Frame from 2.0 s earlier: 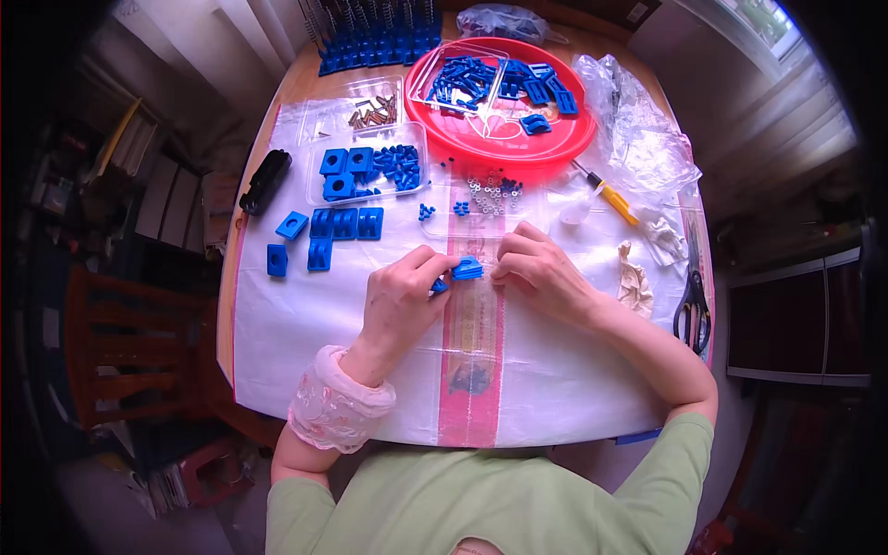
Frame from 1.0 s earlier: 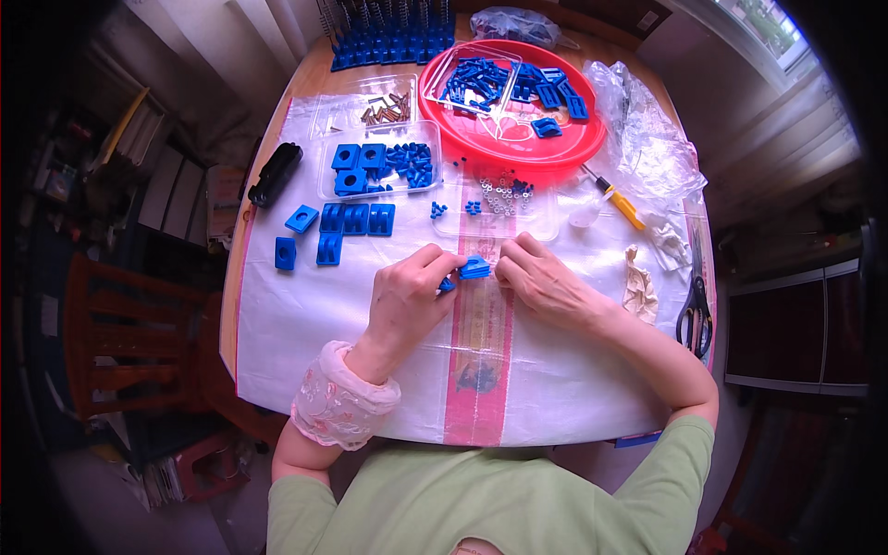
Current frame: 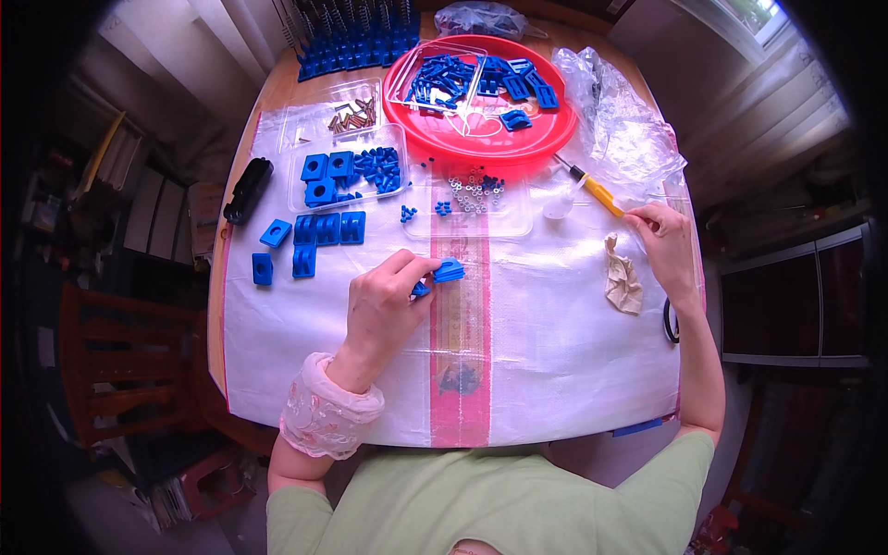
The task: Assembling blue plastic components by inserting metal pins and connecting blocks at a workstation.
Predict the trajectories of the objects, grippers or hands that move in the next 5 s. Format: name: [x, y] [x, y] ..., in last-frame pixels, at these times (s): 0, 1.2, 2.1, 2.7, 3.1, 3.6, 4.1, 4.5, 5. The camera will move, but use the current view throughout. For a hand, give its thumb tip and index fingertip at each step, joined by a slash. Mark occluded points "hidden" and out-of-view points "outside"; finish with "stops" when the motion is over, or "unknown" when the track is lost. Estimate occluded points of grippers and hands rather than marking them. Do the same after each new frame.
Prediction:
blue plastic block with round hole: [420, 289] [435, 295] [456, 287] [467, 286] [370, 264] [239, 277] [245, 274] [236, 277] [236, 277]
blue plastic plate with round hole: [448, 271] [482, 278] hidden hidden [472, 274] [469, 268] [475, 273] [478, 272] [472, 288]
left hand: [431, 283]/[436, 267] [458, 285]/[464, 251] [438, 266]/[476, 261] [461, 284]/[477, 267] [364, 281]/[370, 244] [236, 273]/[230, 257] [236, 267]/[234, 251] [252, 271]/[250, 248] [451, 292]/[456, 295]
right hand: [636, 219]/[634, 213] [498, 296]/[497, 278] [484, 310]/[485, 276] [477, 306]/[475, 262] [481, 306]/[489, 261] [483, 304]/[473, 283] [492, 283]/[488, 254] [485, 290]/[483, 253] [478, 309]/[475, 270]

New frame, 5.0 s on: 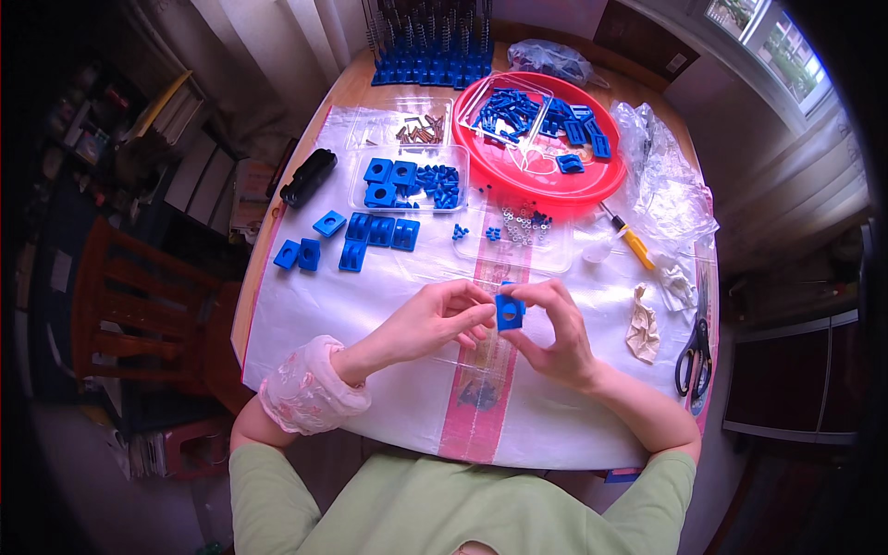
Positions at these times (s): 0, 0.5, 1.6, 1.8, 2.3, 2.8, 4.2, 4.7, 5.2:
blue plastic plate with round hole: [509, 311] [514, 294] [472, 283] [474, 284] [474, 286] [473, 286] [486, 298] stops
left hand: [490, 311]/[493, 316] [502, 296]/[506, 299] [461, 267]/[481, 272] [464, 270]/[483, 275] [464, 269]/[482, 277] [464, 269]/[482, 277] [471, 282]/[505, 292] [461, 276]/[496, 287] [463, 275]/[499, 292]
right hand: [510, 332]/[517, 295] [516, 317]/[524, 285] [544, 287]/[547, 280] [545, 283]/[542, 274] [528, 290]/[520, 277] [519, 319]/[513, 275] [580, 277]/[583, 270] [721, 257]/[731, 243] [601, 263]/[613, 246]

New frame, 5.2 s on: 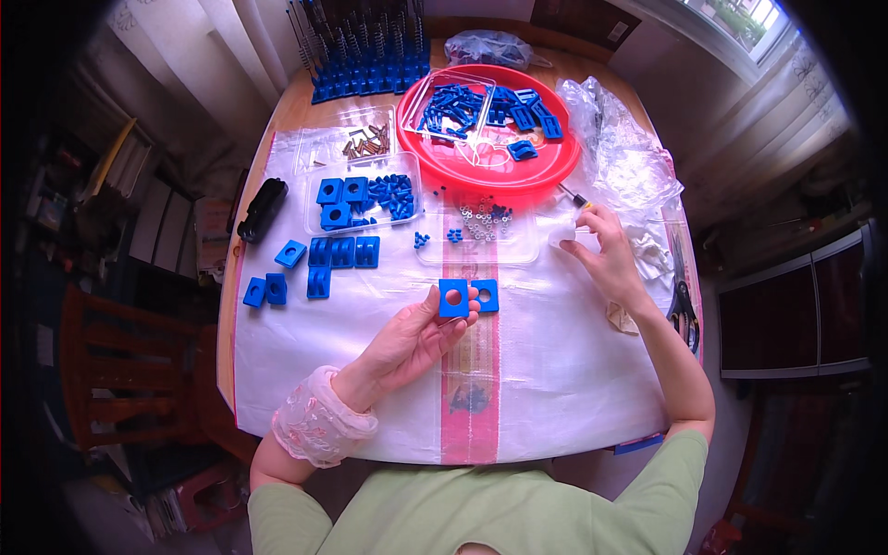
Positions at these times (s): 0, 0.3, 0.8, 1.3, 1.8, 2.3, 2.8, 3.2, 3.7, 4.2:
small white glue bottle with long nozzle: [562, 237] [586, 258] [575, 284] [581, 286] [585, 290] stops
right hand: [568, 245]/[578, 226] [579, 270]/[585, 254] [580, 278]/[572, 275] [582, 281]/[576, 282] [585, 288]/[579, 287] stops

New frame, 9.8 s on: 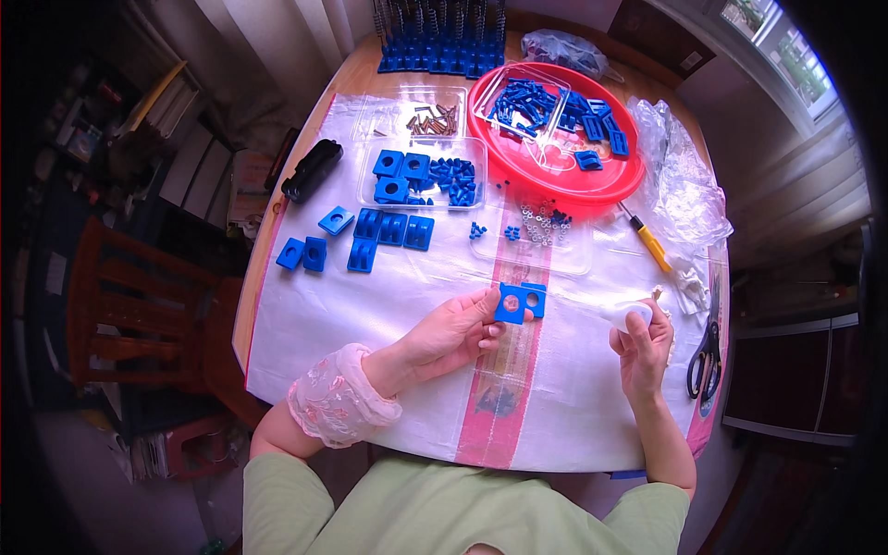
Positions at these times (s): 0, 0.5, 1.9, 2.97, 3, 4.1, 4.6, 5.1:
blue plastic plate with round hole: [511, 302] [503, 292] [504, 293] [495, 280] stops
left hand: [494, 287]/[522, 302] [485, 277]/[514, 291] [485, 277]/[514, 292] [472, 269]/[498, 277] stops

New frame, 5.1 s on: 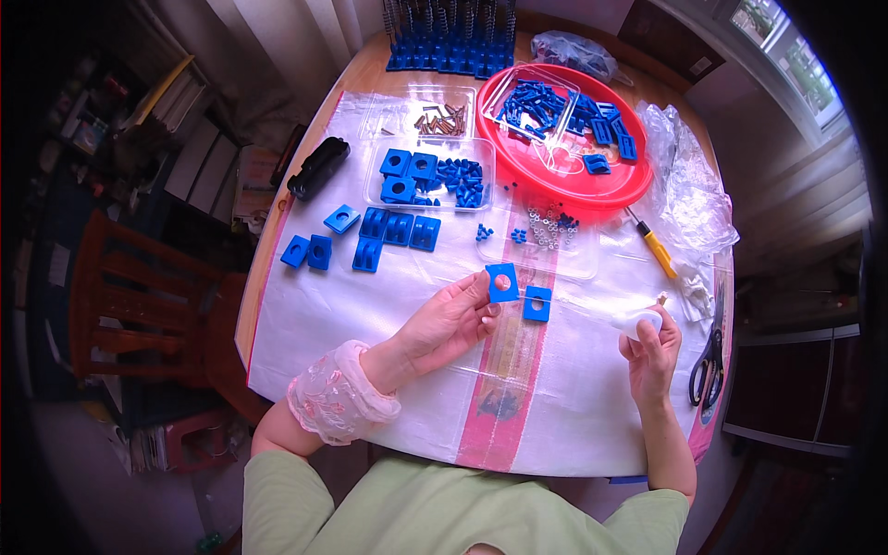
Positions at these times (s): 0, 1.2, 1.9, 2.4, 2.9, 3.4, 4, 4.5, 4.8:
small white glue bottle with long nozzle: [644, 325] [644, 325] [633, 328] [632, 328] [634, 327] [650, 323] [645, 324] [646, 325] [661, 308]
right hand: [642, 318]/[638, 316] [644, 322]/[642, 313] [633, 326]/[629, 327] [631, 326]/[627, 328] [635, 323]/[632, 321] [652, 321]/[647, 317] [646, 321]/[643, 316] [647, 321]/[645, 315] [673, 311]/[661, 300]

